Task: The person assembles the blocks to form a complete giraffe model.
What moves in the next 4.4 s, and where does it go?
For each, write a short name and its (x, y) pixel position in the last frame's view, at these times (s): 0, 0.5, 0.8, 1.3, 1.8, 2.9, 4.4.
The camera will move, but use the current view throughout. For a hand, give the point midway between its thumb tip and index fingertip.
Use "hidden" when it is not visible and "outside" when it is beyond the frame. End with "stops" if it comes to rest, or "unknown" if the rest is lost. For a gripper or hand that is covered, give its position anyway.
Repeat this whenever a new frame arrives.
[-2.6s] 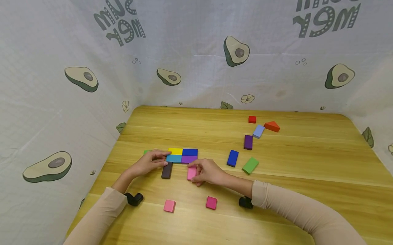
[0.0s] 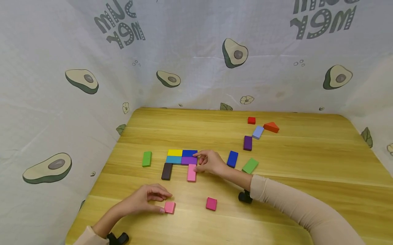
light pink square block: (170, 208) (169, 208) (169, 206) (166, 201) (163, 193) (163, 186) (164, 184)
left hand: (175, 205) (176, 210) (175, 208) (171, 203) (168, 194) (167, 187) (167, 186)

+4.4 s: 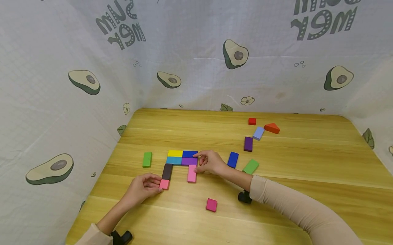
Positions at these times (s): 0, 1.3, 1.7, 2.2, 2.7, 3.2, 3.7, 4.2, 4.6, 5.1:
magenta square block: (211, 205) (211, 205) (211, 205) (211, 205) (211, 205) (209, 202) (201, 196) (193, 191) (192, 188) (191, 186)
right hand: (201, 165) (203, 168) (212, 186) (223, 207) (220, 210) (218, 207) (209, 200) (202, 195) (199, 192) (199, 191)

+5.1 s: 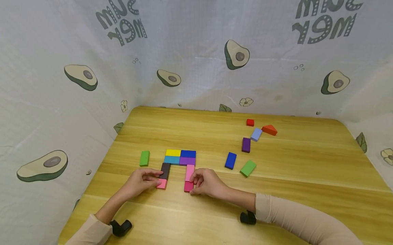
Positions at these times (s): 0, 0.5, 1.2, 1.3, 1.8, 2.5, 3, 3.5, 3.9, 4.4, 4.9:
green rectangular block: (144, 158) (144, 158) (144, 158) (144, 158) (144, 158) (144, 158) (145, 158) (149, 159) (152, 160) (155, 159) (158, 158)
left hand: (168, 179) (167, 179) (168, 179) (167, 179) (161, 170) (149, 156) (149, 159) (153, 160) (156, 161) (159, 161) (162, 159)
right hand: (198, 191) (197, 190) (198, 171) stops

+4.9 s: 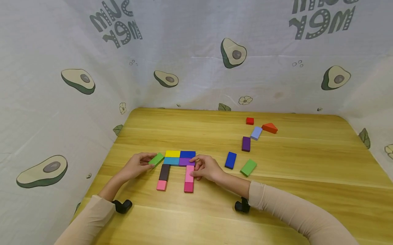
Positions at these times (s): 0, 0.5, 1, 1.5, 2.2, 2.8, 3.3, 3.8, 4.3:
left hand: (161, 160) (161, 161) (166, 158) (178, 157) (181, 157) (173, 156) stops
right hand: (197, 170) (197, 170) (197, 170) (197, 170) (207, 155) (229, 150) (235, 149) (237, 153) (238, 157)

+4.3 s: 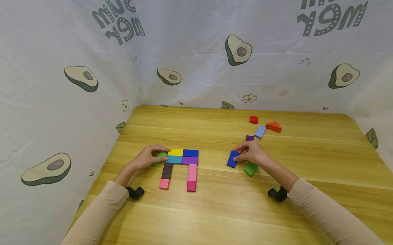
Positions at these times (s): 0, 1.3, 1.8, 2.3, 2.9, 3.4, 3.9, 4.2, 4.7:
dark blue rectangular block: (233, 159) (221, 157) (214, 155) (210, 154) (206, 154) stops
right hand: (241, 157) (231, 156) (224, 154) (220, 153) (216, 153) (215, 153) (223, 148) (237, 149) (258, 157)

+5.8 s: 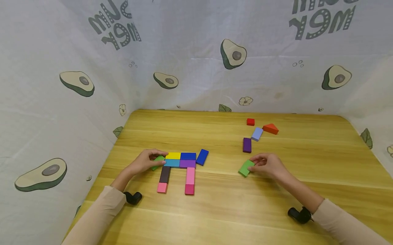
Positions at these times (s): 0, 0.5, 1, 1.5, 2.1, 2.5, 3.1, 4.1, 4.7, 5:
green rectangular block: (246, 168) (237, 163) (226, 161) (221, 159) (219, 153) (218, 146) (212, 144) stops
right hand: (257, 166) (247, 164) (237, 160) (232, 154) (229, 149) (227, 145) (221, 142) (217, 141) stops

